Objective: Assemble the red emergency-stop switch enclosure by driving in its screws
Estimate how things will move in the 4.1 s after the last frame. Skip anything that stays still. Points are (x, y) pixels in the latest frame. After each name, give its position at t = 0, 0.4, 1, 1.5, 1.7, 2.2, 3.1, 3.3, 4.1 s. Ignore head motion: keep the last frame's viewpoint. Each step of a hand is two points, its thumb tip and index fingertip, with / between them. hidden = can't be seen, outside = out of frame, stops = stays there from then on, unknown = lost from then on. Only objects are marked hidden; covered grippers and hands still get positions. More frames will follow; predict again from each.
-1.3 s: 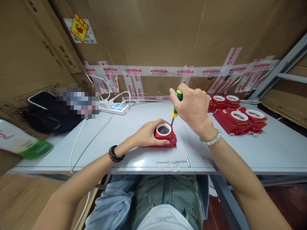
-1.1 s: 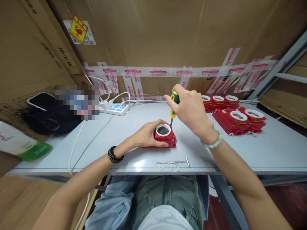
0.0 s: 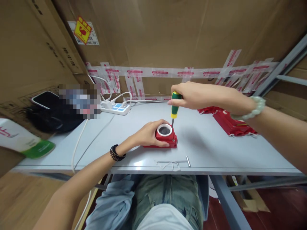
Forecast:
right hand: (170, 102)/(178, 102) (177, 103)/(172, 100) (168, 99)/(175, 98) (177, 105)/(173, 93) (174, 103)/(176, 91) (176, 101)/(180, 92) (176, 108)/(179, 91) (176, 108)/(178, 90) (177, 111)/(179, 92)

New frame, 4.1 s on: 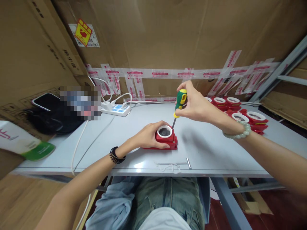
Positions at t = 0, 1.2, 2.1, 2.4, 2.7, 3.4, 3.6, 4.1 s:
green and yellow screwdriver: (178, 109) (187, 122) (185, 121) (185, 120) (182, 121) (176, 125) (180, 123) (179, 123)
left hand: (170, 147)/(171, 128) (175, 155)/(173, 139) (169, 146)/(171, 128) stops
right hand: (177, 113)/(179, 94) (182, 124)/(188, 105) (181, 119)/(185, 104) (179, 117)/(186, 106) (170, 115)/(185, 107) (172, 125)/(171, 121) (172, 117)/(181, 113) (176, 118)/(171, 112)

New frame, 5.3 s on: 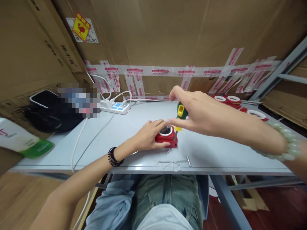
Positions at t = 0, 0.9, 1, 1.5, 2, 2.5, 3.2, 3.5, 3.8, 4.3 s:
green and yellow screwdriver: (180, 119) (182, 120) (182, 119) (180, 120) (183, 120) (179, 119) (186, 122) (185, 123) (188, 122) (190, 122)
left hand: (171, 145)/(171, 128) (170, 144)/(171, 129) (170, 144)/(171, 128) (170, 145)/(171, 129) (170, 144)/(171, 129) (170, 144)/(171, 128) (171, 148)/(173, 127) (171, 149)/(170, 143) (169, 150)/(167, 148) (166, 154)/(167, 152)
right hand: (174, 118)/(172, 105) (174, 119)/(173, 104) (176, 114)/(174, 100) (177, 123)/(176, 113) (178, 122)/(174, 105) (176, 120)/(180, 112) (184, 120)/(179, 106) (182, 124)/(178, 111) (185, 122)/(183, 108) (188, 122)/(184, 108)

